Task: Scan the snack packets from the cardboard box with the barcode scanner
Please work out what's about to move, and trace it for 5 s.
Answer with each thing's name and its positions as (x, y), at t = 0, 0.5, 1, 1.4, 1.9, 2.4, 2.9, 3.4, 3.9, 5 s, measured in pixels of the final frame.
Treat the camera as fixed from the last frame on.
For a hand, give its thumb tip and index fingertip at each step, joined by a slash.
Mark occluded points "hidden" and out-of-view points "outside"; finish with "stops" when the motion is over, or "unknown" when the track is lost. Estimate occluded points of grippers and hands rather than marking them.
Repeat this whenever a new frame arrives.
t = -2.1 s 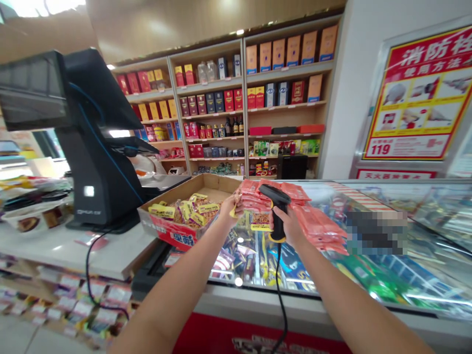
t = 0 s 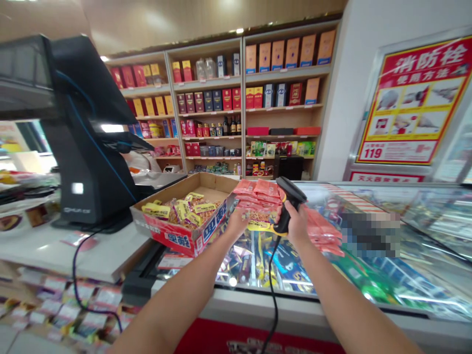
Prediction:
black barcode scanner: (289, 201) (284, 202) (284, 202) (280, 204) (272, 212) (268, 216) (276, 208) (293, 199) (290, 199) (269, 214)
yellow-topped snack packet: hidden hidden hidden (219, 179) (233, 204) (235, 205) (237, 206) (267, 218) (260, 220) hidden
yellow-topped snack packet: hidden hidden hidden hidden hidden hidden hidden hidden (189, 215) (235, 205)
left hand: (249, 220)/(250, 214) (214, 202)/(215, 197) unknown
right hand: (284, 200)/(285, 207) (278, 203)/(280, 211) (278, 203)/(279, 210) (274, 204)/(276, 212) (266, 208)/(268, 215) (261, 213)/(266, 219) (271, 205)/(273, 212) (287, 199)/(288, 206) (283, 200)/(285, 208) (263, 215)/(266, 218)

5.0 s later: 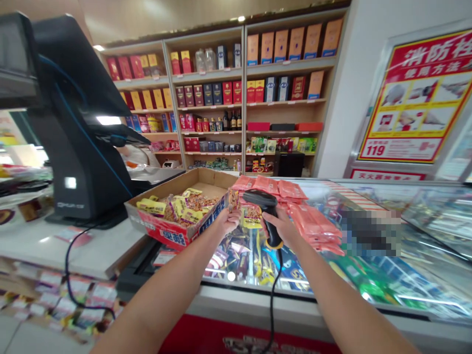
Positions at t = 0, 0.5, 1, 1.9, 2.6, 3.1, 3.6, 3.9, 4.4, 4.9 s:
black barcode scanner: (268, 211) (260, 217) (260, 217) (301, 196) (293, 198) (287, 199) (270, 206) stops
yellow-topped snack packet: (233, 202) (229, 201) (229, 200) (262, 216) (258, 218) hidden hidden hidden hidden hidden
yellow-topped snack packet: hidden hidden hidden hidden (196, 201) (221, 180) (233, 202) (236, 192) stops
left hand: (240, 209)/(233, 208) (236, 207)/(228, 208) (236, 207)/(228, 208) (258, 205)/(259, 206) (188, 207)/(187, 207) (214, 177)/(212, 178) (236, 197)/(234, 200) (235, 197)/(234, 194) stops
right hand: (261, 213)/(264, 216) (254, 226)/(258, 227) (253, 226)/(257, 227) (297, 194)/(296, 200) (287, 198)/(287, 202) (282, 199)/(281, 206) (264, 210)/(267, 216) (268, 204)/(271, 212) stops

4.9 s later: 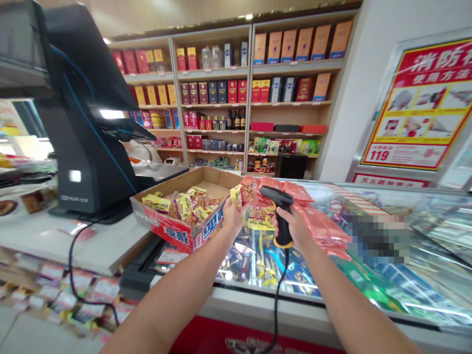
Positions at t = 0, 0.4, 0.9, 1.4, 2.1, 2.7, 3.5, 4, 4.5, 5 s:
black barcode scanner: (281, 208) (292, 202) (289, 202) (288, 203) (287, 203) (270, 217) (274, 212) (274, 212) (275, 212) (280, 208)
yellow-topped snack packet: (243, 194) (255, 206) (247, 219) (247, 219) hidden hidden hidden hidden hidden hidden
yellow-topped snack packet: hidden hidden hidden (200, 200) (244, 196) (240, 206) (246, 213) (244, 223) (244, 223) hidden
yellow-topped snack packet: hidden hidden hidden hidden hidden hidden hidden hidden (205, 201) (238, 182)
left hand: (241, 198)/(237, 194) (252, 205)/(250, 202) (238, 195)/(239, 192) (195, 214)/(196, 201) (235, 192)/(231, 188) (240, 206)/(235, 202) (242, 214)/(237, 198) (220, 183)/(215, 183) (209, 203)/(206, 196) (227, 180)/(225, 179)
right hand: (275, 208)/(276, 214) (287, 201)/(287, 209) (282, 203)/(284, 209) (282, 203)/(283, 209) (280, 204)/(282, 210) (263, 220)/(267, 223) (266, 214)/(270, 218) (267, 213)/(270, 217) (267, 212)/(270, 216) (273, 209)/(274, 216)

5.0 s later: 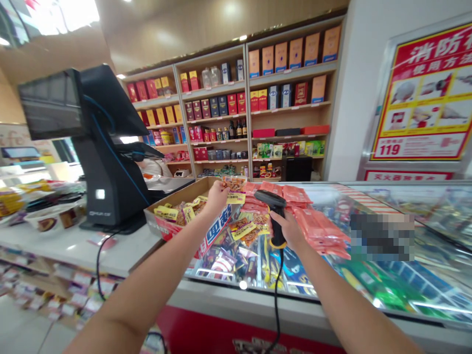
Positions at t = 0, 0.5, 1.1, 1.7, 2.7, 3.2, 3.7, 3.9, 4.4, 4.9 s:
black barcode scanner: (275, 211) (266, 218) (267, 218) (276, 211) (274, 211) (275, 212) (274, 212) (269, 216) (263, 221) (269, 216)
yellow-topped snack packet: (235, 190) (235, 210) (236, 210) (248, 215) (247, 220) hidden hidden hidden hidden hidden
yellow-topped snack packet: hidden hidden hidden hidden hidden (217, 188) (230, 203) (235, 209) stops
left hand: (227, 188)/(226, 187) (236, 211)/(236, 211) (236, 212)/(236, 212) (241, 211)/(239, 207) unknown
right hand: (268, 212)/(271, 218) (258, 223)/(265, 227) (261, 222)/(265, 226) (267, 211)/(272, 217) (267, 212)/(271, 219) (268, 211)/(271, 218) (267, 213)/(271, 219) (263, 219)/(267, 225) (259, 229)/(262, 231) (262, 219)/(267, 224)

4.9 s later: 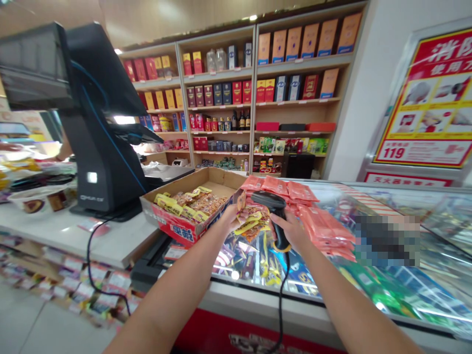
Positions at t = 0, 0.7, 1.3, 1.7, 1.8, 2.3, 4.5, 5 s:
black barcode scanner: (275, 212) (285, 205) (284, 205) (283, 206) (283, 205) (276, 213) (288, 203) (286, 203)
yellow-topped snack packet: (239, 201) (249, 217) hidden hidden hidden hidden hidden hidden
yellow-topped snack packet: hidden hidden (178, 202) (228, 177) (238, 185) (243, 201) (253, 212) hidden
yellow-topped snack packet: hidden hidden hidden hidden hidden hidden (165, 197) (236, 182)
left hand: (248, 207)/(242, 205) (242, 202)/(241, 194) (178, 202)/(178, 199) (230, 178)/(224, 176) (242, 184)/(235, 182) (246, 199)/(241, 196) (174, 189)/(173, 187) (238, 186)/(235, 184)
right hand: (268, 215)/(272, 221) (278, 205)/(280, 211) (276, 205)/(279, 215) (276, 205)/(279, 214) (276, 205)/(279, 213) (269, 211)/(273, 216) (280, 203)/(282, 211) (279, 203)/(281, 210)

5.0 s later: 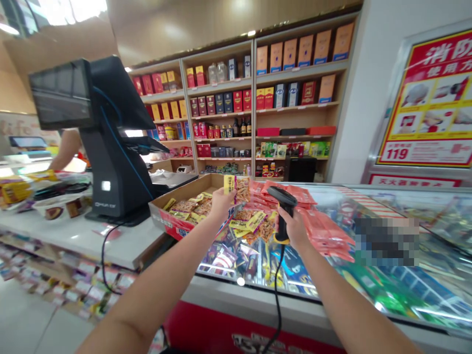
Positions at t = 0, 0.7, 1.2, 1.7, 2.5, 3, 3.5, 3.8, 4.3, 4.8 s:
black barcode scanner: (284, 206) (270, 216) (267, 220) (290, 205) (292, 204) (292, 203) (287, 206) (284, 207) (270, 218) (270, 217)
yellow-topped snack packet: (236, 187) (240, 206) (239, 208) (248, 206) (254, 211) (254, 211) (254, 211) hidden hidden hidden
yellow-topped snack packet: hidden hidden hidden hidden hidden hidden (233, 193) (251, 209) (245, 208) (245, 206)
left hand: (238, 191)/(236, 189) (249, 209)/(242, 212) (247, 210)/(237, 214) (249, 209)/(244, 209) (219, 192)/(222, 190) unknown
right hand: (277, 207)/(280, 213) (265, 221)/(268, 225) (261, 227)/(267, 233) (286, 202)/(287, 210) stops

